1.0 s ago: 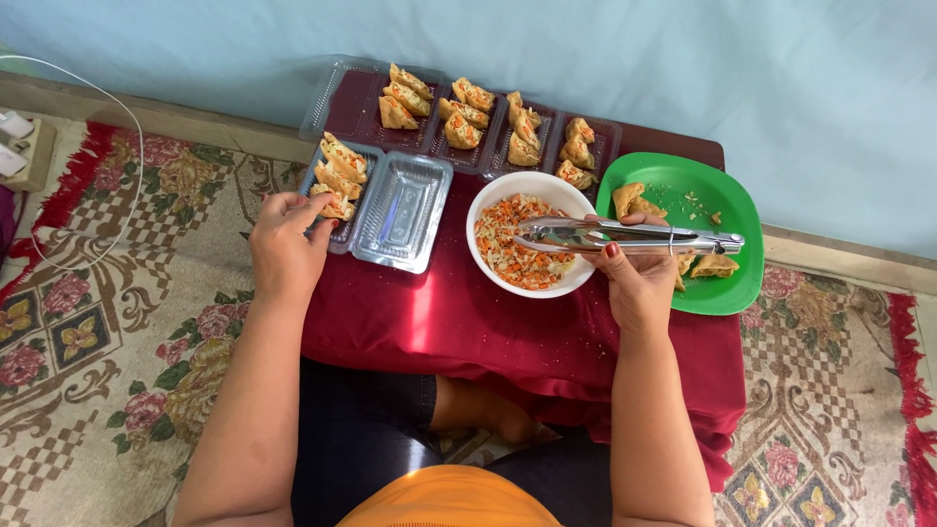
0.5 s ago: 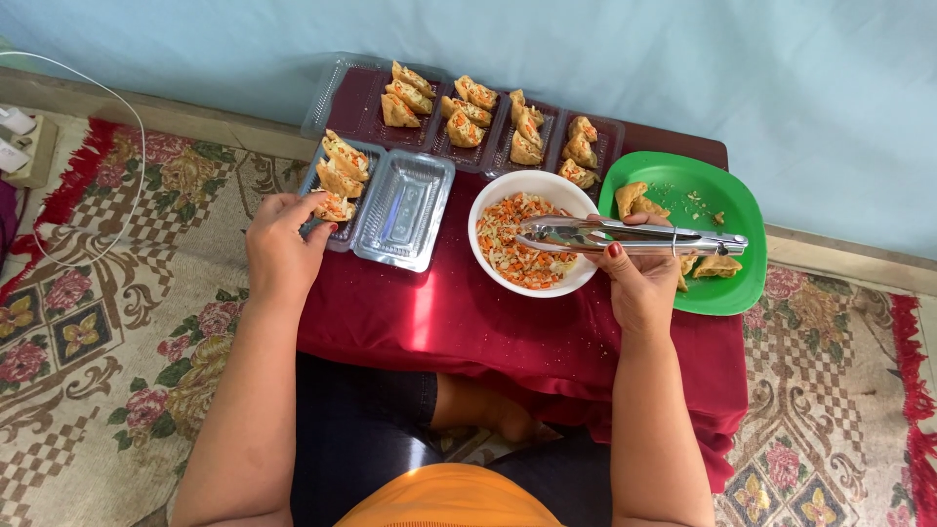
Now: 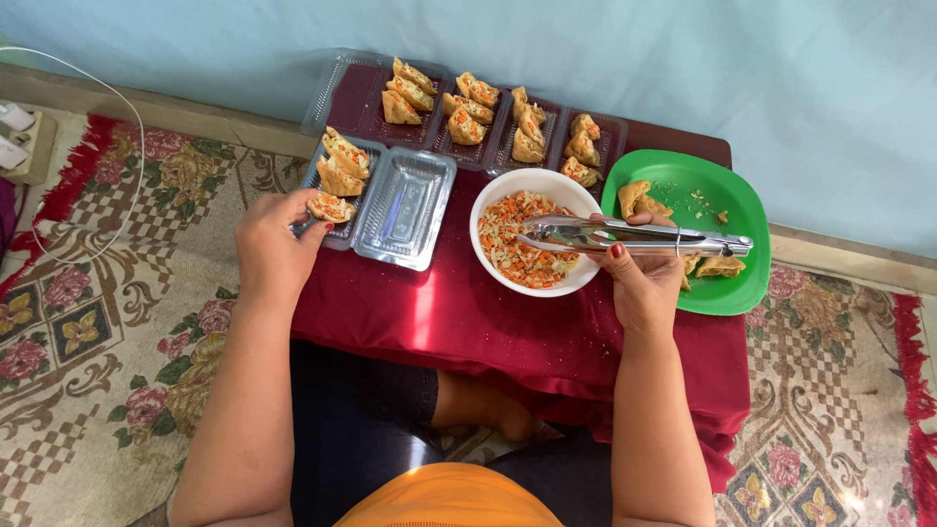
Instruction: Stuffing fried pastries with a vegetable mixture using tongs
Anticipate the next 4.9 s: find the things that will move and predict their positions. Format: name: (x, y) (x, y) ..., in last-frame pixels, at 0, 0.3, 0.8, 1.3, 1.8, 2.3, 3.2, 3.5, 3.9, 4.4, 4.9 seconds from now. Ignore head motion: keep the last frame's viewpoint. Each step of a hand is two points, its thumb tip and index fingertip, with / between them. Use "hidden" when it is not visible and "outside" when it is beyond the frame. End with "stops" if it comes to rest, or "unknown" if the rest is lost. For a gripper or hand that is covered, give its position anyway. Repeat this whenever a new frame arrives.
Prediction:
metal tongs: (634, 237) (636, 238) (647, 240) (647, 240) (647, 240) (646, 240) (644, 240) (645, 240) (691, 242) (806, 291) (725, 308)
left hand: (326, 227)/(317, 196) (305, 186)/(310, 180) (312, 167)/(311, 149) (320, 178)/(325, 163) (319, 181)/(318, 164) (323, 172)/(321, 157) (322, 216)/(327, 185) (320, 219)/(327, 180) (357, 201)/(365, 195) (460, 122)/(488, 122) (445, 158)/(513, 168)
right hand: (615, 241)/(637, 220) (616, 241)/(637, 221) (631, 241)/(655, 223) (626, 241)/(652, 224) (626, 243)/(652, 225) (626, 242)/(648, 224) (623, 243)/(647, 225) (623, 242)/(648, 224) (676, 242)/(700, 231) (766, 274)/(804, 274) (688, 283)/(731, 289)

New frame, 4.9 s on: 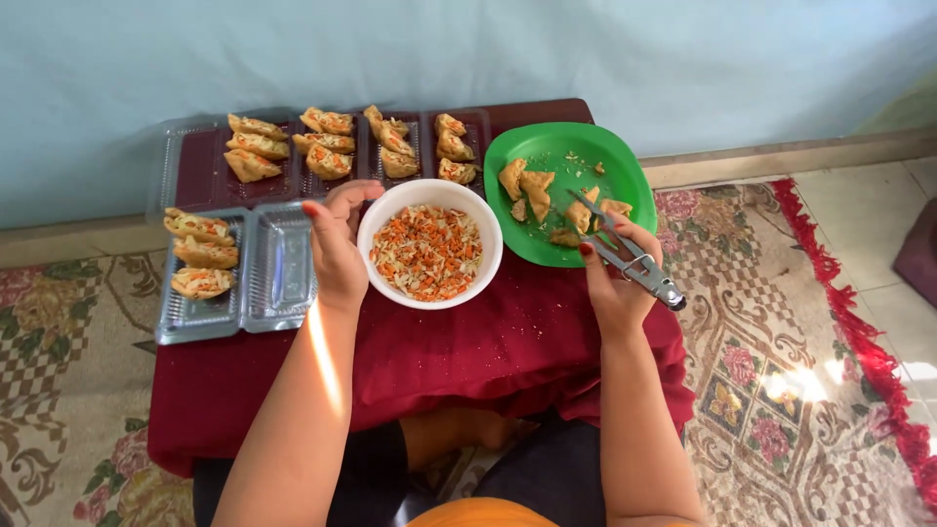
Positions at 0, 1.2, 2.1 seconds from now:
metal tongs: (627, 252) (656, 243) (536, 166)
unfilled fried pastry: (537, 184) (545, 195) (379, 196)
left hand: (299, 205)/(382, 190) (356, 190)/(386, 192) (385, 219)/(374, 183)
right hand: (588, 241)/(625, 232) (638, 233)/(658, 236) (505, 198)/(509, 157)

